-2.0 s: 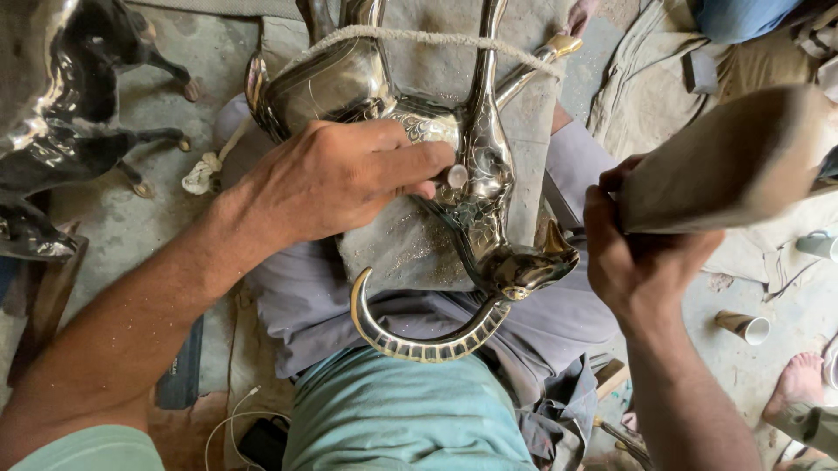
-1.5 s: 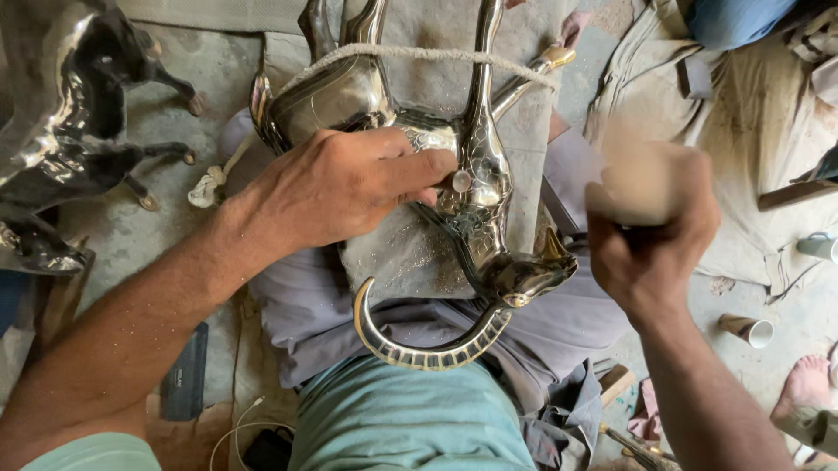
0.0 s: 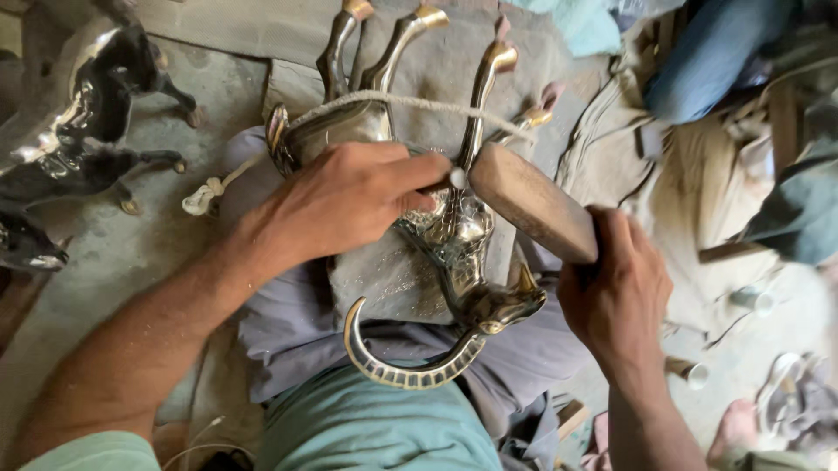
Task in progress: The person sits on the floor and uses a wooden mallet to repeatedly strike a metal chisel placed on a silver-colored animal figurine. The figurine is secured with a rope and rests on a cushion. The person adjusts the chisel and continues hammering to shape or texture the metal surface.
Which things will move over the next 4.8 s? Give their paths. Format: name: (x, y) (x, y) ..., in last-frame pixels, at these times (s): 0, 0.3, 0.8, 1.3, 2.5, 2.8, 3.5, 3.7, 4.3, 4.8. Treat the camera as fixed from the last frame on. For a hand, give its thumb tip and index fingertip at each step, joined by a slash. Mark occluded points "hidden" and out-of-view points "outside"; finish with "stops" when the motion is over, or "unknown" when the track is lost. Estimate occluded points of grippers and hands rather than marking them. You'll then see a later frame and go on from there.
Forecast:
wooden mallet stick: (557, 220) (582, 186) (403, 154) (363, 190) (398, 199) (452, 186) (455, 186) (459, 185) (388, 201) (448, 200)
small metal chisel: (456, 179) (332, 184) (354, 215) hidden hidden hidden hidden hidden hidden hidden
left hand: (439, 207)/(441, 179) (354, 187)/(332, 163) (379, 215)/(357, 206) (377, 222)/(360, 208) (386, 230)/(370, 214) (397, 220)/(377, 210) (397, 223)/(384, 213) (396, 225)/(383, 216) (404, 242)/(392, 219) (370, 228)/(351, 221)
right hand: (578, 256)/(589, 217) (587, 248)/(615, 170) (490, 170)/(459, 109) (445, 186)/(406, 131) (463, 178)/(439, 140) (479, 148)/(456, 145) (490, 155)/(469, 143) (490, 153)/(473, 147) (454, 184)/(435, 134) (498, 176)/(468, 151)

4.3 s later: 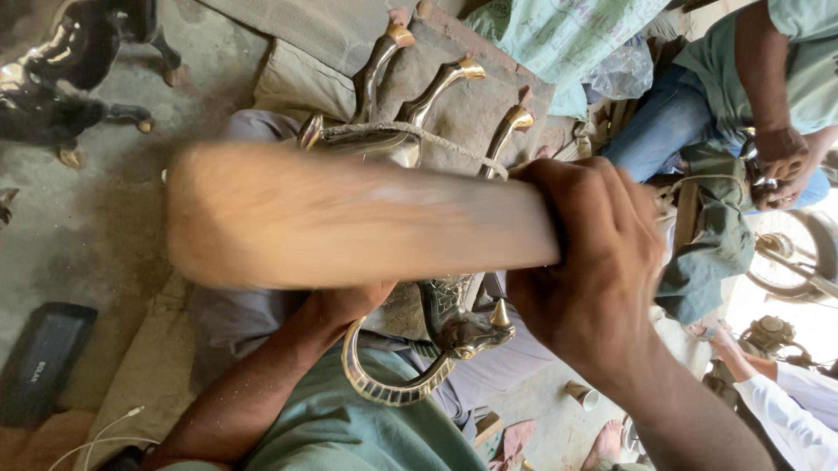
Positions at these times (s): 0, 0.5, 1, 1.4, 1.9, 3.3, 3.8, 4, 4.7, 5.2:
wooden mallet stick: (452, 222) (499, 232) (475, 170) (473, 204) (465, 193) (479, 227) (554, 191) (555, 237) (532, 220) (574, 206)
left hand: (403, 252)/(398, 227) (385, 234)/(367, 224) (405, 218)/(389, 213) (394, 219)/(381, 209) (399, 219)/(383, 202) (360, 214)/(343, 195) (393, 212)/(372, 195) (396, 217)/(376, 204) (371, 226)/(349, 205) (380, 222)/(347, 210)
right hand: (514, 221)/(524, 177) (546, 221)/(535, 195) (526, 199)/(550, 160) (511, 184)/(515, 173) (500, 167)/(497, 156) (538, 242)/(536, 212) (567, 251)/(608, 181) (587, 227)/(602, 189) (551, 193)/(536, 182) (518, 183)/(527, 182)

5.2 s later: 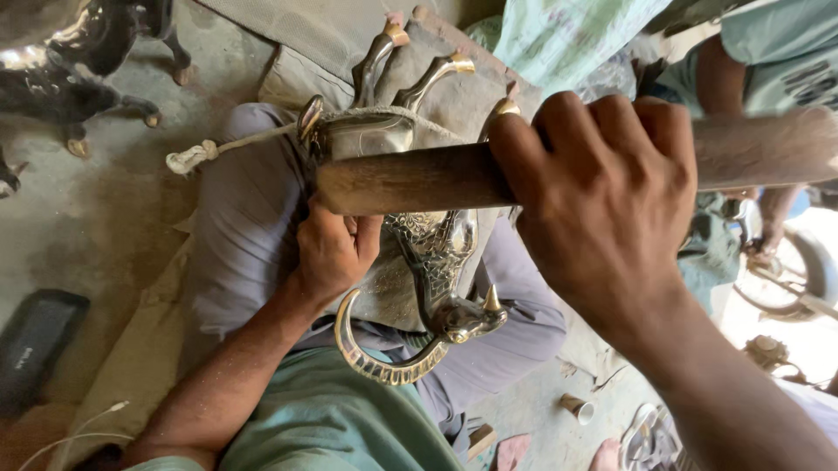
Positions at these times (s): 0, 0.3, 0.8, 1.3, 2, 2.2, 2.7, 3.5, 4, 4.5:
wooden mallet stick: (570, 166) (470, 167) (474, 146) (487, 170) (528, 133) (490, 143) (483, 161) (486, 189) (563, 229) (447, 219)
left hand: (381, 201)/(350, 187) (383, 205)/(363, 192) (384, 205)/(364, 194) (386, 210)/(367, 195) (386, 207)/(366, 196) (386, 203)/(373, 185) (383, 201)/(372, 185) (374, 211)/(379, 196) (367, 211)/(370, 202) (390, 211)/(366, 202)
right hand: (516, 146)/(525, 144) (524, 177)/(511, 138) (530, 172)/(524, 124) (535, 182)/(520, 136) (512, 138)/(502, 135) (495, 177)/(501, 125) (527, 180)/(514, 129) (518, 208)/(523, 160) (547, 199)/(539, 183) (514, 241)/(533, 201)

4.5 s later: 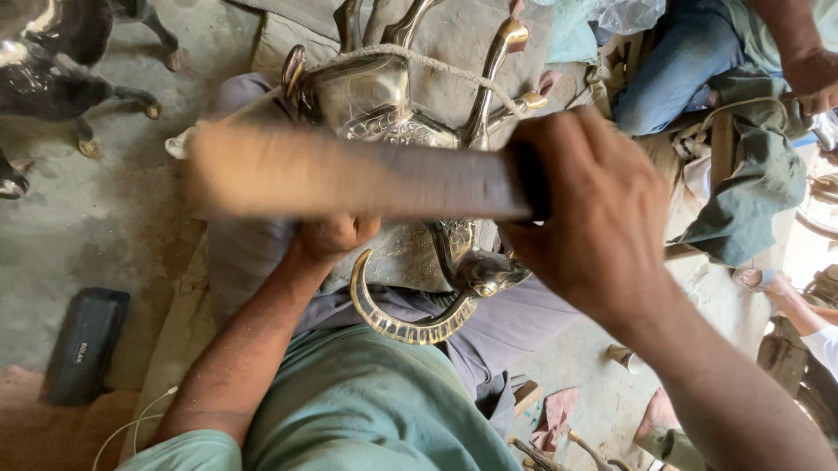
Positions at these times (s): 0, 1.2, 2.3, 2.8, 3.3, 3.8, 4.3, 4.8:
wooden mallet stick: (439, 181) (444, 176) (443, 183) (448, 181) (445, 183) (451, 180) (425, 168) (390, 222)
left hand: (387, 183)/(359, 176) (383, 194)/(377, 171) (377, 196)/(371, 180) (378, 192)/(377, 170) (383, 188)/(386, 172) (381, 190)/(376, 177) (339, 195)/(304, 184) (377, 190)/(361, 177)
right hand: (515, 195)/(529, 146) (502, 150)/(487, 132) (496, 163)/(484, 140) (493, 165)/(491, 144) (497, 170)/(485, 142) (519, 169)/(498, 139) (504, 218)/(518, 172) (458, 188)/(450, 162)

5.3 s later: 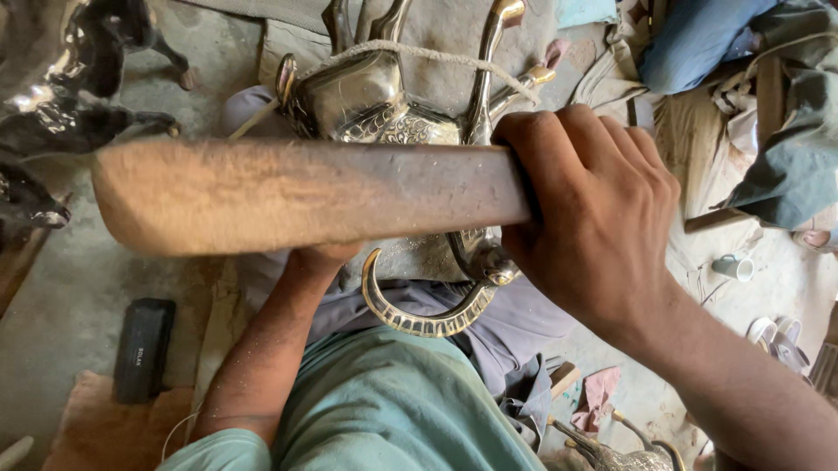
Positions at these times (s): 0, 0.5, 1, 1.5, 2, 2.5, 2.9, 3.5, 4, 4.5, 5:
wooden mallet stick: (412, 190) (544, 143) (614, 283) (601, 267) (594, 255) (571, 152) (508, 163) (515, 146) (542, 155) (528, 148) (576, 177)
small metal chisel: (293, 180) (277, 170) (274, 197) (301, 176) (358, 159) (368, 168) hidden hidden hidden hidden hidden
left hand: (372, 193)/(364, 179) (307, 174)/(280, 156) (297, 198)/(271, 179) (336, 182)/(303, 154) (390, 157)/(363, 141) (394, 168)/(380, 151) (389, 175)/(370, 142) (392, 171)/(375, 151) (395, 171)/(384, 150) stops
right hand: (510, 164)/(510, 131) (575, 185)/(602, 160) (568, 290)/(575, 292) (560, 285)/(569, 282) (565, 267)/(580, 267) (619, 141)/(612, 108) (573, 142)/(566, 119) (552, 142)/(547, 109) (543, 126)/(540, 106) (553, 144)/(557, 105) (582, 140)/(573, 124)

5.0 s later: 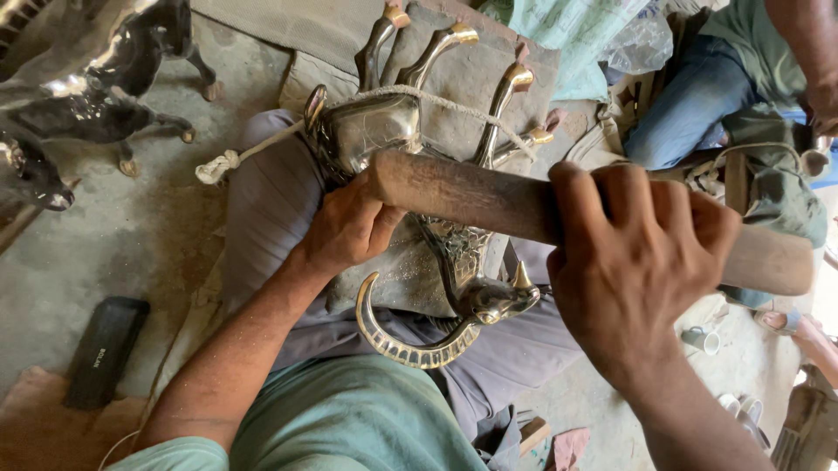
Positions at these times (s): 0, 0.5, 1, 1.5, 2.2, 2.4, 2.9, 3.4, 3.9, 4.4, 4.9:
wooden mallet stick: (570, 220) (579, 203) (585, 179) (587, 175) (541, 152) (541, 157) (567, 196) (546, 187) (575, 290) (540, 309) (524, 290)
small metal chisel: hidden hidden (398, 169) (397, 169) (396, 168) (399, 166) (392, 160) (385, 153) (376, 144) (470, 203) hidden
left hand: (403, 203)/(399, 178) (398, 192)/(395, 182) (414, 185)/(401, 165) (411, 181)/(395, 168) (413, 179)/(404, 158) (412, 181)/(408, 159) (414, 189)/(412, 167) (406, 195)/(400, 185) (398, 163)/(377, 127) (450, 220)/(483, 188) (444, 219)/(474, 194)
right hand: (576, 189)/(570, 174) (584, 193)/(583, 168) (622, 200)/(621, 135) (578, 159)/(574, 126) (582, 169)/(585, 130) (600, 167)/(586, 153) (604, 195)/(603, 162) (575, 188)/(598, 145) (540, 318)/(563, 317) (514, 360)/(561, 321) (523, 338)/(562, 293)

